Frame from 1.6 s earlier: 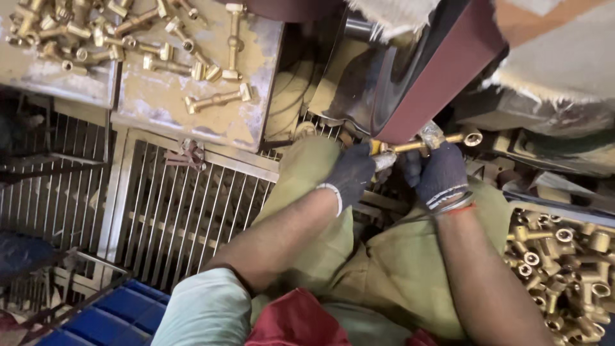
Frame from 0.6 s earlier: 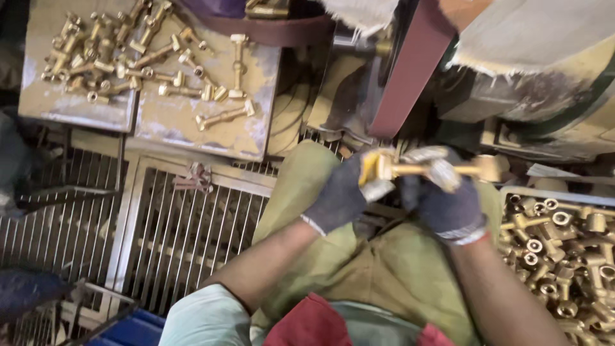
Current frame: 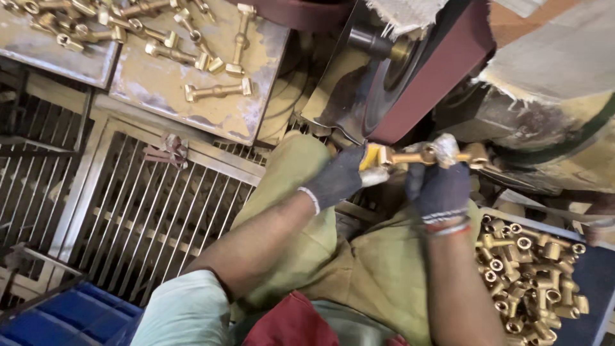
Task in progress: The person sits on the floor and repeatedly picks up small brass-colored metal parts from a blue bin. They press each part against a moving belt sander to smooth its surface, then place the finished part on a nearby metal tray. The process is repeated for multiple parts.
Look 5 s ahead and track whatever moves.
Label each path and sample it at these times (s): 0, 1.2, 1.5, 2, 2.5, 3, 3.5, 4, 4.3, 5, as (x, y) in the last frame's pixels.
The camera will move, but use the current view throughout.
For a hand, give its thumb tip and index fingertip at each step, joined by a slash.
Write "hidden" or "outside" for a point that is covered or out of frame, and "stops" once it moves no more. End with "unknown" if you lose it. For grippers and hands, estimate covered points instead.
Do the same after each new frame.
brass pipe fitting: (430, 158) (454, 175) (406, 241) (394, 187) (366, 172) (374, 173) (361, 172) (369, 169) (361, 173) (373, 161)
small yellow pad: (369, 157) (381, 160) (358, 199) (380, 164) (363, 141) (364, 143) (349, 138) (356, 139) (357, 144) (361, 141)
left hand: (389, 172)/(390, 159) (395, 185)/(400, 157) (377, 223)/(379, 191) (395, 185)/(401, 165) (377, 148)/(382, 145) (380, 158)/(386, 142) (360, 147)/(365, 142) (365, 149)/(368, 147) (370, 153)/(375, 145) (369, 144)/(374, 141)
right hand: (447, 139)/(420, 152) (482, 166)/(443, 159) (390, 242)/(384, 219) (375, 200)/(378, 182) (350, 180)/(350, 162) (372, 184)/(371, 170) (344, 185)/(342, 170) (359, 181)/(355, 172) (348, 178)/(354, 157) (366, 161)/(357, 153)

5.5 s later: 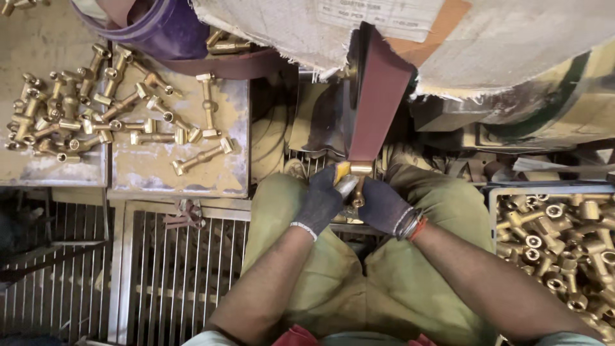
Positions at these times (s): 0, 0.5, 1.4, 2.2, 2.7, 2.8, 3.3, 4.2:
brass pipe fitting: (358, 195) (364, 205) (359, 198) (358, 199) (360, 201) (358, 206) (350, 204) (353, 198)
left hand: (350, 178)/(349, 166) (355, 181)/(355, 175) (356, 180)/(358, 170) (354, 177)/(357, 174) (357, 181)/(360, 176) (356, 185)/(360, 177) (347, 180)/(350, 180) (345, 173)/(350, 175)
right hand: (352, 206)/(350, 192) (353, 219)/(353, 206) (359, 201)/(354, 192) (346, 213)/(346, 198) (352, 210)/(344, 194) (342, 220)/(338, 198) (337, 222)/(334, 207) (343, 220)/(334, 205)

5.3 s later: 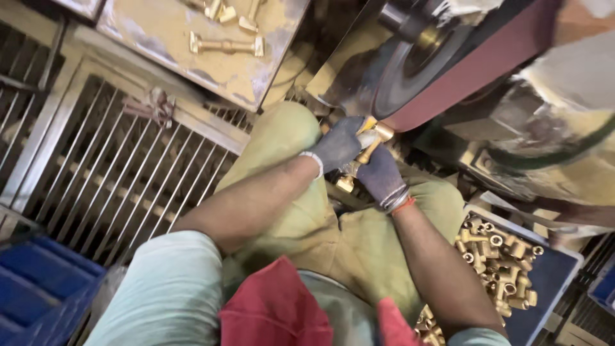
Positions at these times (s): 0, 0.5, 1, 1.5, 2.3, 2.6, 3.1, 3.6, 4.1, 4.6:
brass pipe fitting: (364, 157) (409, 301) (440, 148) (423, 125) (467, 177) (532, 303) (429, 144) (415, 123) (426, 147) (442, 302)
small yellow pad: (367, 125) (372, 192) (371, 140) (374, 142) (380, 146) (412, 217) (370, 136) (362, 132) (369, 128) (356, 197)
left hand: (375, 137)/(380, 134) (378, 240)/(408, 214) (389, 157)/(388, 150) (379, 141)/(380, 143) (395, 167)/(397, 138) (406, 253)/(422, 201) (388, 153)/(385, 142) (378, 141)/(379, 140) (382, 150)/(383, 144) (366, 246)/(390, 194)
right hand: (346, 163)/(354, 144) (392, 261)/(380, 235) (426, 138)/(416, 142) (412, 125)/(404, 133) (447, 167)/(430, 157) (488, 251)/(454, 209) (440, 127)/(418, 139) (418, 122)/(403, 127) (444, 146)/(414, 145) (406, 225)/(410, 211)

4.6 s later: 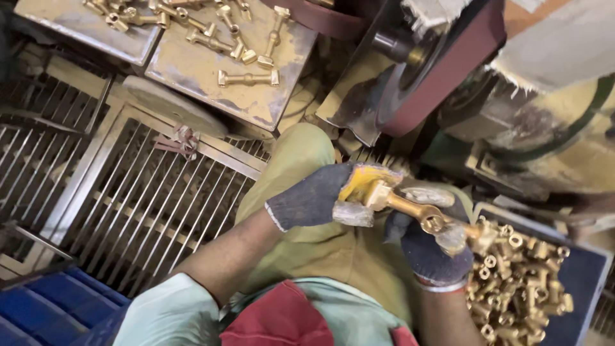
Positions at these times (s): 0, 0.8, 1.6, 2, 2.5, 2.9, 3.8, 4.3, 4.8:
brass pipe fitting: (432, 220) (386, 169) hidden hidden hidden hidden outside stops
brass pipe fitting: hidden hidden hidden hidden (526, 285) outside (380, 169) (363, 168) (383, 166)
small yellow pad: (363, 181) (348, 148) (284, 124) (285, 120) (310, 134) (334, 155) (372, 145) (359, 144) (377, 142)
left hand: (374, 223)/(392, 176) (350, 170)/(356, 157) (283, 137)/(289, 118) (292, 124)/(289, 116) (319, 141)/(323, 131) (345, 165)/(353, 150) (385, 154)/(387, 139) (368, 151)/(367, 151) (385, 152)/(391, 139)
right hand: (410, 210)/(413, 198) (403, 216)/(404, 197) (541, 268)/(547, 268) (472, 282)/(479, 275) (520, 286)/(516, 270) outside (360, 180)/(362, 162) (352, 168)/(349, 158) (362, 176)/(368, 156)

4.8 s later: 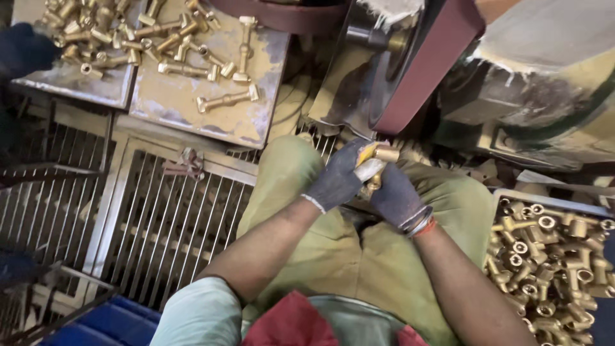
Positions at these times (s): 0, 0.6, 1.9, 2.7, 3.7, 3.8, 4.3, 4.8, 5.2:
brass pipe fitting: (377, 177) (367, 178) (358, 180) (360, 182) (386, 176) (385, 173) (366, 179) (368, 172) (373, 171)
small yellow pad: (366, 153) (361, 147) (349, 150) (356, 151) (377, 155) (374, 154) (356, 145) (356, 138) (362, 150)
left hand: (375, 164)/(380, 147) (369, 157)/(373, 155) (359, 156)/(365, 155) (364, 160)/(367, 154) (398, 175)/(390, 152) (393, 167)/(393, 147) (368, 151)/(367, 155) (366, 146)/(371, 145) (370, 157)/(372, 145)
right hand: (357, 188)/(361, 167) (349, 190)/(350, 172) (341, 186)/(342, 168) (337, 192)/(345, 164) (372, 190)/(373, 174) (371, 184)/(373, 172) (366, 191)/(363, 178) (361, 174)/(360, 163) (360, 181)/(362, 165)

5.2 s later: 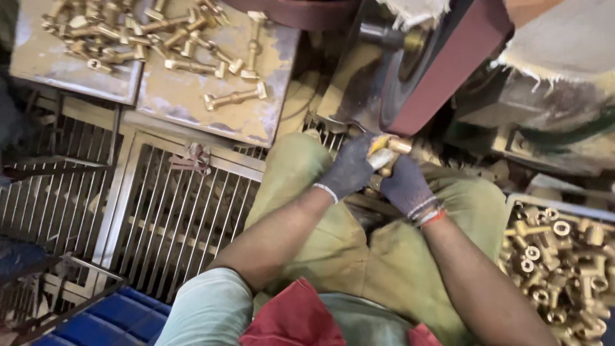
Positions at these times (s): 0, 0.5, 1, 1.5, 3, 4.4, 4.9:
brass pipe fitting: (388, 166) (384, 169) (388, 166) (389, 169) (391, 174) (472, 237) (432, 148)
small yellow pad: (378, 144) (375, 137) (380, 135) (377, 137) (381, 154) (384, 191) (379, 148)
left hand: (386, 152)/(388, 139) (386, 143)/(389, 144) (387, 143)/(387, 138) (387, 144)/(391, 142) (387, 161)/(391, 148) (402, 228)/(417, 192) (397, 160)/(398, 155)
right hand: (374, 177)/(376, 159) (376, 165)/(372, 157) (374, 176)/(375, 166) (380, 174)/(376, 163) (368, 180)/(371, 162) (542, 262)/(450, 212) (433, 129)/(420, 144)

